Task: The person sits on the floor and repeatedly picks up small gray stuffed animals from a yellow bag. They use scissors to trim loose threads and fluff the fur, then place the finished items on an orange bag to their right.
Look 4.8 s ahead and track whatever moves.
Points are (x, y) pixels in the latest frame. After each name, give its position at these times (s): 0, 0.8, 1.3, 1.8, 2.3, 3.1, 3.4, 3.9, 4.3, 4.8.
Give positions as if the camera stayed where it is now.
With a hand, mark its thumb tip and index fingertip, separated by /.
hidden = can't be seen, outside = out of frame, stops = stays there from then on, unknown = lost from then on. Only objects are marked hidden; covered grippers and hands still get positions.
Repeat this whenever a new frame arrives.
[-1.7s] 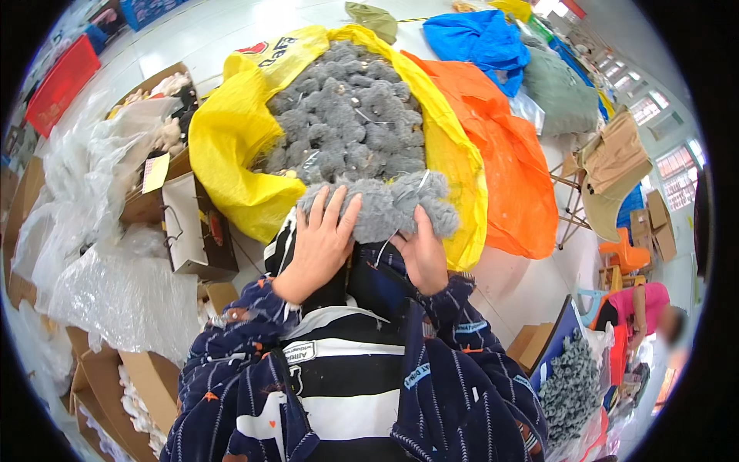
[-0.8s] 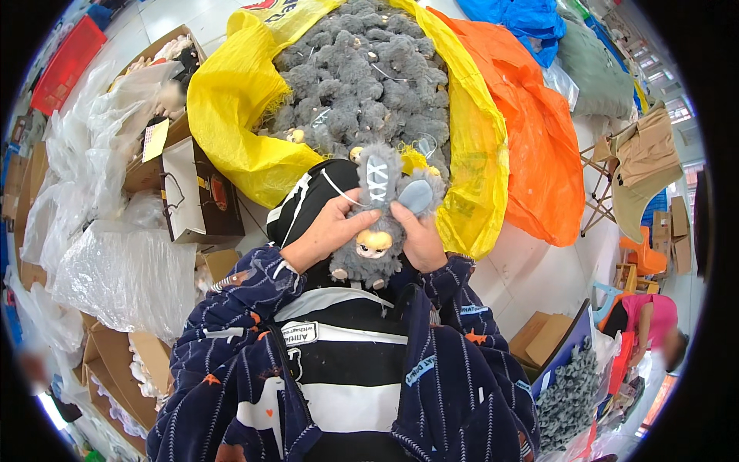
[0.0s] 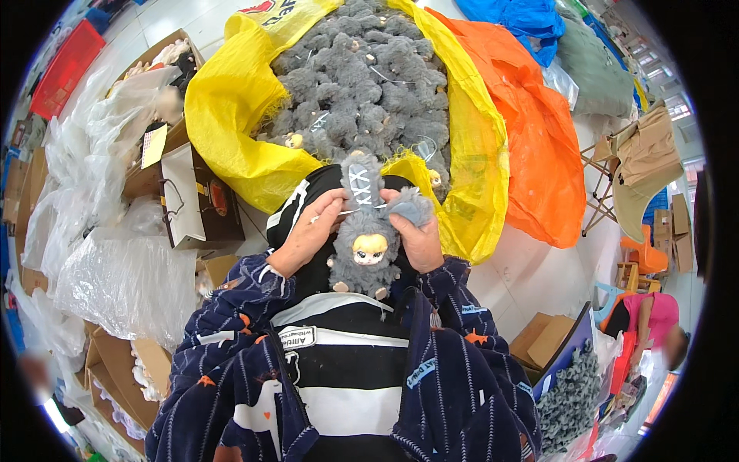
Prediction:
gray plush bunny doll: (369, 234) (371, 233) (373, 228) (373, 229) (365, 227) (378, 210) (377, 197) (354, 215) (348, 218) (84, 251)
left hand: (340, 201)/(352, 199) (381, 261)/(372, 216) (375, 253)/(367, 210) (352, 208)/(357, 198) (339, 198)/(346, 203) (340, 179)/(346, 187) (357, 206)/(363, 181) (345, 213)/(352, 202) (329, 205)/(334, 202) (72, 273)/(75, 258)
right hand: (392, 217)/(388, 195) (381, 228)/(377, 215) (433, 256)/(429, 248) (438, 290)/(438, 279) (436, 278)/(436, 267) (386, 246)/(390, 212) (384, 239)/(390, 206) (359, 251)/(363, 217) (362, 254)/(361, 221) (383, 198)/(378, 195)

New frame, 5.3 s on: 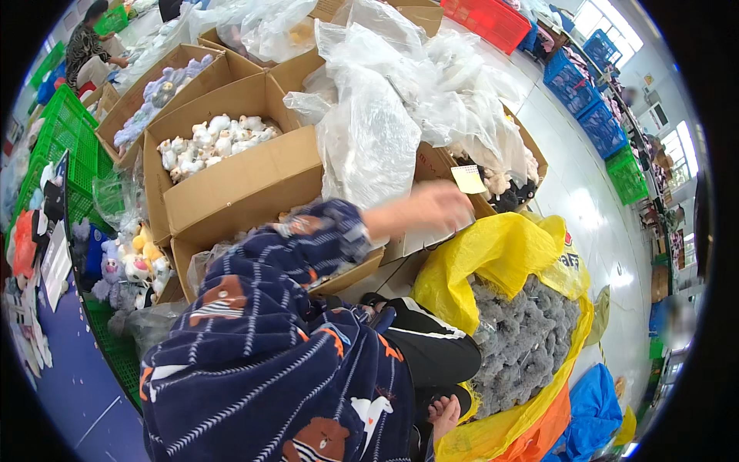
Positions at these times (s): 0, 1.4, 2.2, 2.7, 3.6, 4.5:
gray plush bunny doll: hidden (481, 363) (464, 393) (443, 411) (453, 403) (456, 399)
left hand: (465, 217)/(469, 210) (451, 390)/(455, 390) (443, 402)/(453, 396) (419, 411)/(443, 402) (426, 408)/(435, 405) (421, 407)/(430, 405)
right hand: (454, 401)/(452, 395) (477, 364)/(475, 365) (431, 430)/(444, 422) (466, 424)/(467, 419) (475, 424)/(479, 411) (436, 416)/(469, 414)

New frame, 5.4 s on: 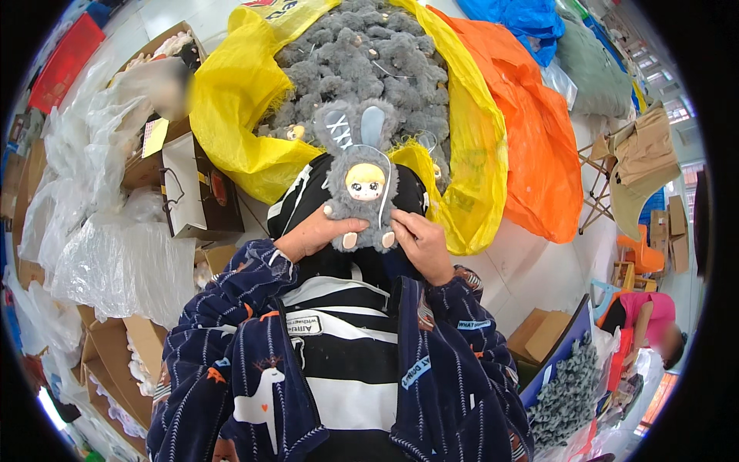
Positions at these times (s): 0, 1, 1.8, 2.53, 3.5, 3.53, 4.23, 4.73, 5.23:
gray plush bunny doll: (363, 176) (352, 167) (340, 152) (325, 141) (372, 164) (371, 166) (381, 179) (402, 193) (375, 171)
small dark thread scissors: hidden hidden (500, 443) (500, 443) (487, 279) (469, 255) (409, 235) (446, 245) (416, 234)
left hand: (366, 224)/(375, 205) (367, 215)/(370, 198) (346, 203)/(350, 193) (350, 183)/(354, 180) (370, 200)/(380, 200) (370, 201)/(379, 202) (381, 219)/(384, 207) (379, 229)/(380, 208) (383, 205)/(384, 200)
right hand: (394, 230)/(395, 216) (393, 225)/(397, 220) (367, 236)/(374, 234) (514, 424)/(507, 435) (493, 269)/(482, 259) (477, 260)/(468, 249) (408, 248)/(415, 225) (427, 254)/(435, 234) (418, 245)/(425, 225)

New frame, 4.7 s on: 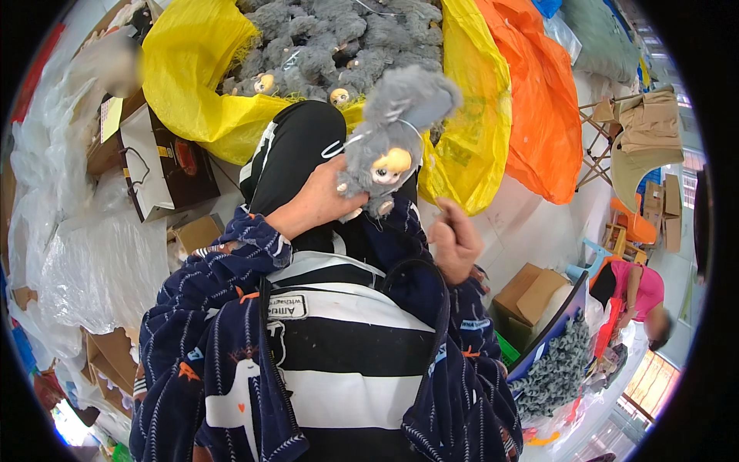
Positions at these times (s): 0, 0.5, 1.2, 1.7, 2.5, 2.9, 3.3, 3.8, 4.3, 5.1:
gray plush bunny doll: (390, 148) (357, 123) (356, 123) (356, 124) (329, 124) (526, 107) (553, 87) stops
gray plush bunny doll: (428, 113) (428, 113) (428, 113) (428, 113) (428, 113) (428, 113) (420, 115) (450, 96) (355, 153) (364, 190)
small dark thread scissors: (445, 219) (409, 204) (399, 195) (396, 199) (390, 181) (575, 140) hidden hidden hidden (445, 173)
left hand: (364, 193)/(365, 168) (368, 169)/(370, 159) (369, 168)/(369, 162) (369, 171)/(373, 152) (349, 184)/(359, 171) (348, 173)/(364, 166) (336, 168)/(358, 172) (325, 170)/(350, 171) (355, 207)/(344, 149) (362, 206)/(362, 167)
right hand: (421, 227)/(431, 203) (410, 214)/(420, 193) (401, 207)/(407, 186) (385, 205)/(392, 181) (372, 184)/(383, 164) (559, 126)/(558, 122) (422, 118)/(436, 110) (435, 111)/(460, 105) (360, 189)/(378, 149) (419, 151)/(411, 138)

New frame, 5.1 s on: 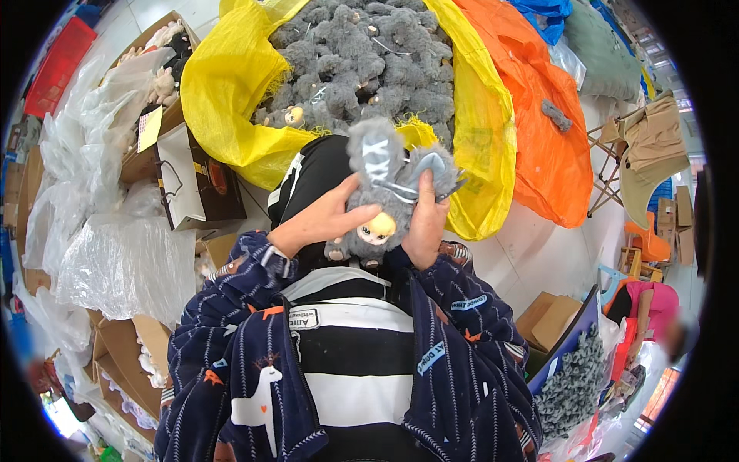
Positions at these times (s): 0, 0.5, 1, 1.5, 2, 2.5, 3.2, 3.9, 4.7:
gray plush bunny doll: (381, 206) (371, 176) (393, 186) (389, 185) (357, 165) (369, 156) (335, 161) (332, 168) (348, 163)
small dark thread scissors: (451, 191) (452, 186) (436, 194) (419, 202) (401, 211) (420, 195) (424, 196) (403, 195) (422, 187)
left hand: (379, 220)/(380, 188) (367, 225)/(374, 200) (377, 233)/(372, 195) (362, 217)/(379, 208) (358, 199)/(363, 190) (368, 197)/(369, 177) (326, 175)/(337, 157) (349, 194)/(357, 178) (356, 201)/(360, 179)
right hand: (429, 172)/(422, 162) (426, 187)/(435, 171) (397, 203)/(423, 171) (384, 192)/(411, 168) (396, 222)/(406, 205) (402, 206)/(404, 200) (391, 209)/(405, 176) (373, 206)/(381, 180) (413, 200)/(407, 192)

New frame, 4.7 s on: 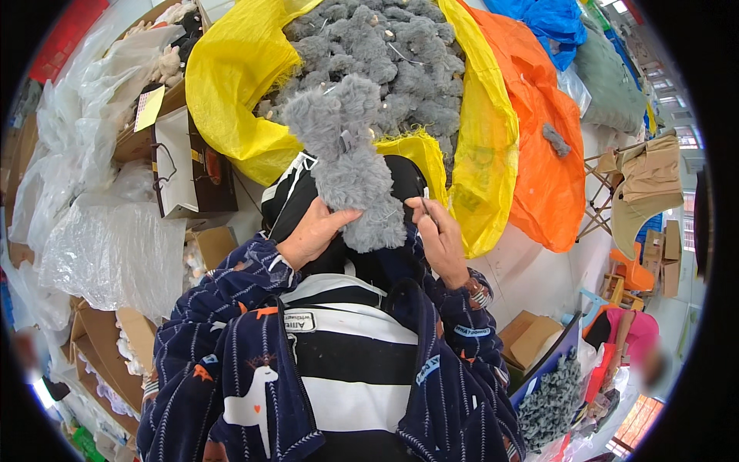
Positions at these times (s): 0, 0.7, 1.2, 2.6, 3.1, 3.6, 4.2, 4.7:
gray plush bunny doll: (349, 167) (347, 168) (349, 172) (550, 140) stops
gray plush bunny doll: hidden hidden hidden (358, 125) (406, 171) (382, 218) (377, 221) (376, 218)
small dark thread scissors: (426, 204) (398, 223) (403, 224) (439, 176) (471, 184) hidden hidden hidden
left hand: (360, 211)/(364, 188) (360, 210)/(363, 188) (361, 211)/(363, 187) (337, 116)/(337, 112) (419, 137)/(442, 120) (360, 167)/(371, 153) (374, 195)/(375, 173) (353, 216)/(352, 180)
right hand: (417, 216)/(410, 207) (400, 230)/(402, 220) (386, 235)/(394, 224) (425, 167)/(419, 165) (423, 177)/(449, 143) (401, 210)/(405, 199) (403, 203)/(405, 191) (404, 193)/(406, 181)

